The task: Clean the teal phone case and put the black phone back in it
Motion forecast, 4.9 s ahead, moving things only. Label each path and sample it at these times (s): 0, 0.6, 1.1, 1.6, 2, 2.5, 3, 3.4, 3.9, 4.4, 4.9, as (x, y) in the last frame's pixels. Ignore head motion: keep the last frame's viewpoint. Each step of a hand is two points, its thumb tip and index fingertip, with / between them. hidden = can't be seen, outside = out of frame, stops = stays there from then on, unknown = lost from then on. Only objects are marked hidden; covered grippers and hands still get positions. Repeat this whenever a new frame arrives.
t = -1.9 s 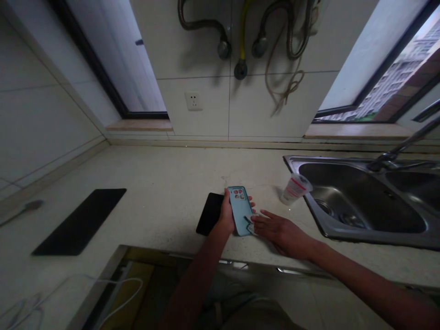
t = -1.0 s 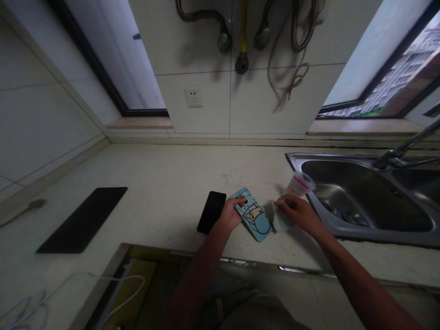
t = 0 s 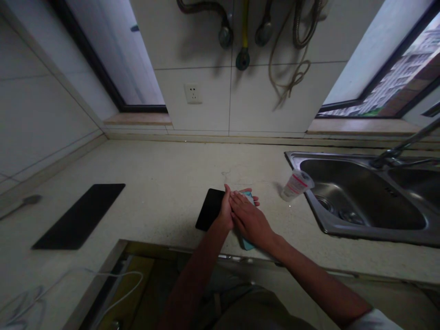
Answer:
black phone with white back: (210, 210) (210, 210) (210, 210) (210, 210) (210, 210) (210, 210) (210, 210) (210, 210) (210, 210) (214, 209) (222, 203)
small white wipe: hidden hidden hidden (247, 198) (245, 222) (267, 231) (276, 233) (285, 218) (284, 216) (278, 220) (282, 212)
left hand: (228, 184)/(251, 188) (230, 187)/(247, 189) (235, 187)/(251, 191) (226, 186)/(249, 188) (226, 185)/(244, 187) (227, 186)/(245, 189) (241, 189)/(246, 185) (273, 203)/(260, 186) (259, 201)/(244, 188) (222, 206)/(208, 200) (227, 194)/(225, 195)
right hand: (234, 214)/(225, 197) (248, 255)/(239, 234) (245, 223)/(252, 199) (229, 227)/(229, 198) (250, 248)/(227, 236) (266, 256)/(250, 248) (277, 226)/(270, 224) (285, 213)/(285, 204) (281, 206)/(277, 205) (279, 206)/(274, 207) (281, 202)/(277, 199)

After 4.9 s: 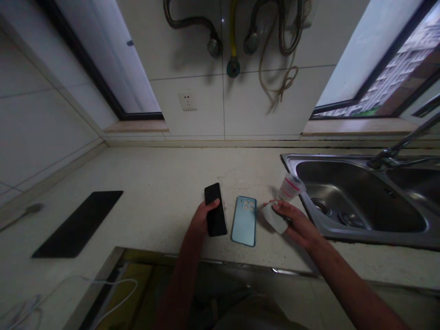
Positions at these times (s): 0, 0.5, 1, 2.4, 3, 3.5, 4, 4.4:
black phone with white back: (215, 209) (240, 202) (236, 200) (234, 205) (230, 205) (226, 203) (228, 205) (222, 206)
small white wipe: (274, 217) (246, 174) hidden (222, 198) (235, 191) (218, 205) (228, 198) (227, 196)
left hand: (220, 200)/(219, 201) (222, 182)/(244, 189) (213, 185)/(238, 185) (214, 187)/(236, 188) (212, 187)/(232, 192) (212, 187)/(231, 189) (222, 187)/(231, 194) (218, 188)/(227, 188)
right hand: (273, 207)/(270, 204) (248, 172)/(242, 166) (241, 235)/(223, 228) (229, 204)/(223, 204) (239, 193)/(231, 192) (224, 210)/(218, 211) (235, 198)/(225, 197) (228, 185)/(221, 185)

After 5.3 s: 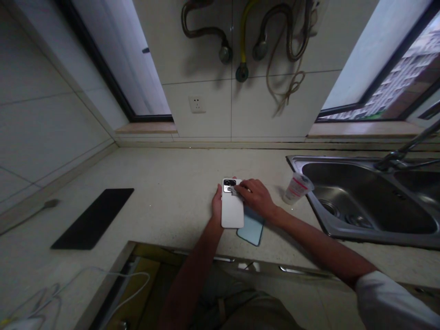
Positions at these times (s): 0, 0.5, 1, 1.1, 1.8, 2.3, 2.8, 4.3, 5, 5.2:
teal phone case: (252, 224) (252, 224) (252, 224) (252, 224) (252, 224) (252, 224) (252, 224) (257, 211) (249, 201) (248, 202)
black phone with white back: (232, 204) (231, 201) (239, 210) (240, 208) (233, 202) (240, 195) (247, 200) (272, 202) (257, 212) (256, 208)
small white wipe: (234, 190) (233, 209) (228, 189) (231, 181) (237, 202) hidden hidden (217, 206) stops
left hand: (221, 182)/(236, 179) (218, 183)/(232, 177) (227, 185)/(242, 183) (226, 184)/(242, 184) (222, 188)/(231, 183) (233, 191)/(232, 181) (244, 194)/(234, 182) (248, 201)/(246, 197) (233, 184)/(244, 182) (234, 181)/(245, 183)
right hand: (240, 192)/(234, 190) (236, 210)/(233, 210) (231, 186)/(228, 187) (237, 182)/(233, 183) (235, 236)/(232, 205) (246, 210)/(240, 197) (259, 210)/(253, 208) (282, 212)/(278, 209) (271, 218)/(265, 216) (267, 213)/(265, 211)

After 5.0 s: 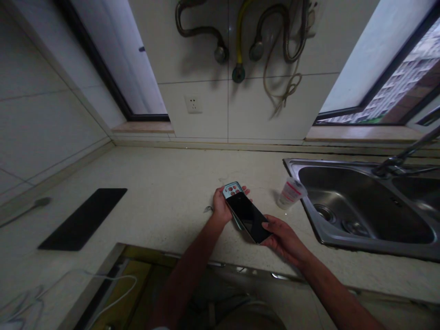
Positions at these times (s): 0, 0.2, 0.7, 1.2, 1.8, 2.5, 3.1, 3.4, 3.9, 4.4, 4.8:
black phone with white back: (249, 217) (248, 214) (246, 213) (246, 210) (240, 206) (241, 205) (241, 203) (242, 201) stops
left hand: (226, 187)/(238, 186) (227, 184)/(239, 186) (233, 189)/(233, 183) (246, 199)/(239, 184) (235, 195)/(240, 188) (237, 189)/(232, 188) (231, 186)/(231, 186) stops
right hand: (262, 225)/(257, 222) (258, 219)/(257, 217) (253, 219)/(257, 218) (255, 217)/(260, 220) (254, 215)/(247, 216) (253, 215)/(251, 217) (255, 210)/(251, 213) (256, 209)/(253, 211) (253, 211)/(251, 207) (248, 219)/(251, 212) (249, 218)/(252, 212)

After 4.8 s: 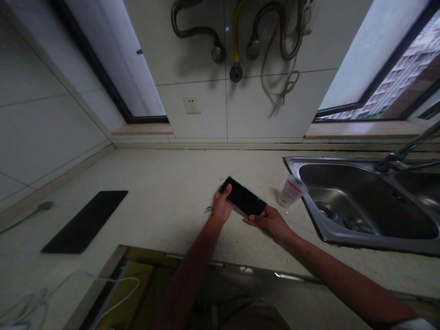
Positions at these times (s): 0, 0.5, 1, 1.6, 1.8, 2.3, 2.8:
teal phone case: (243, 200) (243, 206) (243, 216) (242, 212) (238, 210) (201, 219) (202, 218)
black phone with white back: (243, 199) (244, 205) (243, 215) (242, 211) (238, 209) (201, 218) (202, 217)
small white wipe: (208, 210) (208, 210) (208, 210) (208, 210) (208, 210) (208, 210) (222, 218)
left hand: (231, 185)/(231, 183) (238, 191)/(234, 188) (238, 189)/(235, 185) (234, 190)/(226, 183) (245, 211)/(225, 193) (211, 216)/(191, 199) (210, 215)/(191, 200)
right hand: (250, 217)/(252, 211) (252, 216)/(251, 214) (249, 224)/(251, 224) (248, 220)/(247, 220) (242, 224)/(242, 223) (234, 216)/(227, 203) (231, 219)/(227, 213)

